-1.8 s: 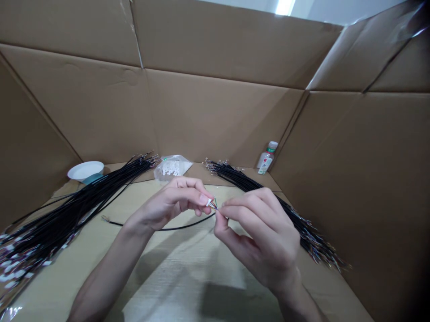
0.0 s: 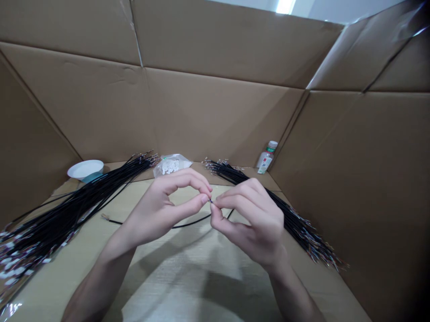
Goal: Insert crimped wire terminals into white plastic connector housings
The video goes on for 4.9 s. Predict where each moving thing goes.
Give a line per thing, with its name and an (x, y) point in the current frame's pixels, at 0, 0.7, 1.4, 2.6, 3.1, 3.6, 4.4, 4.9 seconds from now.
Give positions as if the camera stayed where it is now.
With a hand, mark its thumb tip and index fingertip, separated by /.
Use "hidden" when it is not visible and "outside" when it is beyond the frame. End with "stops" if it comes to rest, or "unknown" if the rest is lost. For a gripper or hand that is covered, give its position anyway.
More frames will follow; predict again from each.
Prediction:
black cable with crimped wires: (228, 213) (218, 213) (217, 214) (221, 208) stops
left hand: (211, 196)/(209, 203) (210, 188)/(204, 181) (211, 193)/(200, 177) (215, 193)/(202, 179) (216, 194)/(203, 180) (217, 194)/(202, 180) (218, 195)/(201, 179) (212, 199)/(193, 182)
right hand: (217, 200)/(216, 214) (210, 197)/(214, 203) (214, 203)/(218, 212) (222, 205)/(224, 212) (223, 207)/(226, 213) (224, 206)/(225, 213) (222, 204)/(224, 212) (220, 201)/(217, 211)

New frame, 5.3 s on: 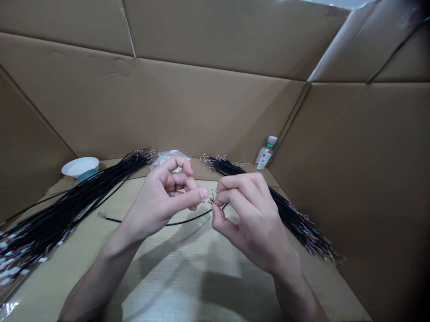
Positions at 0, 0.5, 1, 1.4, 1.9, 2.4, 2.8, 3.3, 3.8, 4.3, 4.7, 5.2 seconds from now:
white plastic connector housing: (207, 198) (209, 197) (206, 187) (210, 193) (215, 198) (206, 189) (209, 189) (211, 196) (211, 196) (212, 194) (212, 194) (207, 199)
black cable with crimped wires: (220, 206) (222, 207) (220, 210) (217, 199) (223, 201) (219, 195) (219, 206) (222, 209) (222, 204) (222, 201) (220, 200) (219, 206)
left hand: (211, 197)/(190, 177) (211, 199)/(189, 181) (205, 181)/(182, 171) (211, 187)/(189, 175) (219, 192)/(198, 176) (211, 183)/(186, 171) (211, 183)/(186, 171) (216, 189)/(201, 174) (216, 189)/(201, 174) (216, 188)/(197, 175) (215, 188)/(195, 175) (211, 201)/(197, 179)
right hand: (219, 198)/(214, 208) (219, 195)/(215, 206) (212, 191)/(213, 195) (214, 192)/(215, 211) (212, 206)/(223, 215) (220, 197)/(216, 197) (223, 194)/(222, 201) (229, 197)/(227, 213) (228, 197)/(227, 213) (224, 196)/(222, 209) (216, 195)/(217, 203) (213, 197)/(211, 209)

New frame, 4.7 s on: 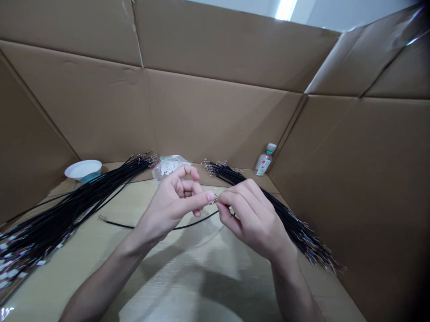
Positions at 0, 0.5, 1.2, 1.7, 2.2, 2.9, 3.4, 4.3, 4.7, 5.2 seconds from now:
white plastic connector housing: (214, 199) (209, 204) (210, 198) (205, 199) (202, 201) hidden hidden hidden hidden hidden
left hand: (218, 193)/(198, 180) (214, 205)/(200, 184) (210, 194)/(188, 175) (205, 195)/(206, 179) (203, 195)/(206, 190) (201, 197)/(222, 203) (190, 197)/(220, 202) (193, 197)/(218, 199) (199, 197)/(211, 194) (204, 197)/(211, 195)
right hand: (218, 200)/(219, 208) (216, 202)/(214, 213) (223, 196)/(220, 188) (205, 213)/(210, 202) (205, 209)/(208, 199) (201, 207)/(207, 198) (201, 202)/(205, 195) (203, 200)/(212, 184) (203, 199)/(213, 184) (200, 202)/(207, 197)

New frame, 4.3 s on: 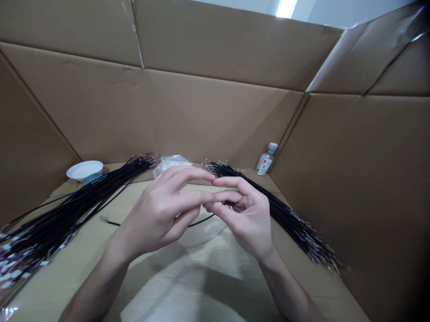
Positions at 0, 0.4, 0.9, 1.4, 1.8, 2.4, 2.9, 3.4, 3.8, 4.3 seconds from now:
white plastic connector housing: hidden hidden hidden hidden hidden (205, 197) (213, 200) (220, 202) stops
black cable with crimped wires: (220, 206) (220, 201) (221, 211) (225, 221) (226, 221) (225, 217) (218, 217) (222, 220) (223, 218) (223, 209)
left hand: (194, 198)/(220, 200) (201, 198)/(213, 195) (205, 197)/(213, 196) (208, 188)/(210, 196) (212, 189)/(213, 196) (206, 187)/(206, 190) (214, 193)/(211, 209) (221, 198)/(216, 212) (222, 195)/(215, 211) (222, 197)/(210, 212)
right hand: (205, 201)/(213, 184) (205, 199)/(215, 185) (202, 202)/(209, 197) (206, 198)/(207, 195) (207, 194)/(208, 196) (211, 192)/(216, 203) (217, 202)/(226, 217) (228, 209)/(233, 220) (229, 206)/(234, 219) (226, 204)/(227, 217)

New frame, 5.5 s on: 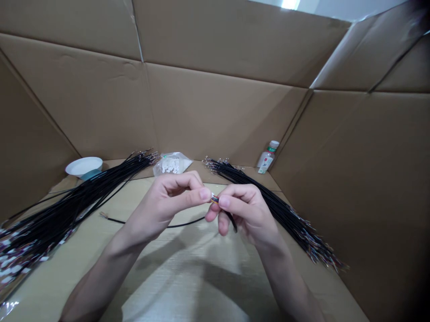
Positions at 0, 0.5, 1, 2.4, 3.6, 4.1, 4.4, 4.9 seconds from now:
white plastic connector housing: (212, 195) (215, 193) (213, 193) hidden (218, 190) (216, 198) (199, 186) outside
black cable with crimped wires: (232, 219) (231, 219) (225, 213) (221, 208) (245, 222) (225, 201) (218, 199) (117, 165)
left hand: (213, 192)/(201, 210) (216, 189)/(205, 208) (214, 187)/(202, 205) (218, 199)/(203, 215) (217, 188)/(217, 201) (213, 190)/(219, 202) (195, 184)/(194, 191) outside
right hand: (215, 198)/(213, 209) (219, 196)/(217, 208) (225, 200)/(219, 201) (227, 208)/(224, 220) (217, 195)/(213, 207) (220, 198)/(218, 211) (213, 201)/(215, 214) (165, 162)/(150, 161)

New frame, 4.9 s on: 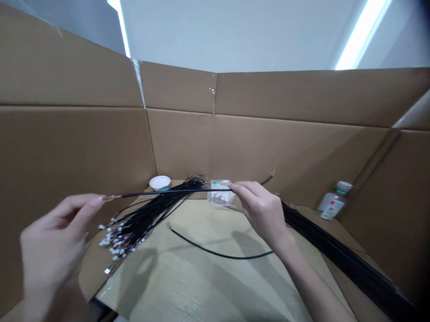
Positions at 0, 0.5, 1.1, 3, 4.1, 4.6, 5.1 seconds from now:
black cable with crimped wires: (208, 190) (154, 215) hidden hidden hidden hidden hidden
black cable with crimped wires: hidden hidden hidden (331, 244) (350, 205) (349, 201) (353, 174)
right hand: (238, 192)/(225, 189) (172, 197)/(174, 189) (266, 213)/(267, 207) (308, 234)/(311, 230) (334, 201)/(342, 198) (338, 199)/(346, 196) (390, 188)/(380, 182)

